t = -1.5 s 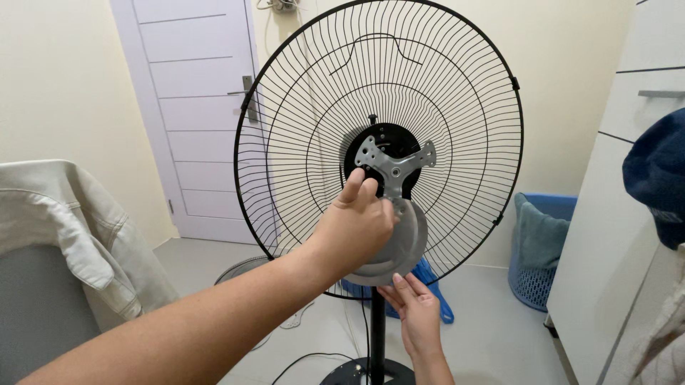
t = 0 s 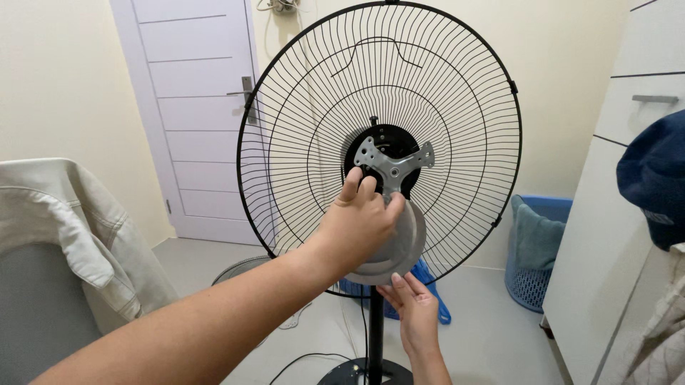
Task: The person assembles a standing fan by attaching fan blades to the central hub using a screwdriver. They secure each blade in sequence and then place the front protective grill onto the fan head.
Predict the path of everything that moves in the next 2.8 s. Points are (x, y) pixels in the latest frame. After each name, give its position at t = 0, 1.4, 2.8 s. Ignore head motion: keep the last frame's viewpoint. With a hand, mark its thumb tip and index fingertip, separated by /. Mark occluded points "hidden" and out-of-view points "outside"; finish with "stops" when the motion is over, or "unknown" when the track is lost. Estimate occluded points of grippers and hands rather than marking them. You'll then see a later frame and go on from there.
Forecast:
screwdriver with purple and red handle: hidden (305, 322) outside
left hand: (378, 215)/(391, 197) (306, 328)/(307, 322) outside
right hand: (396, 275)/(391, 269) (396, 295)/(382, 283) outside

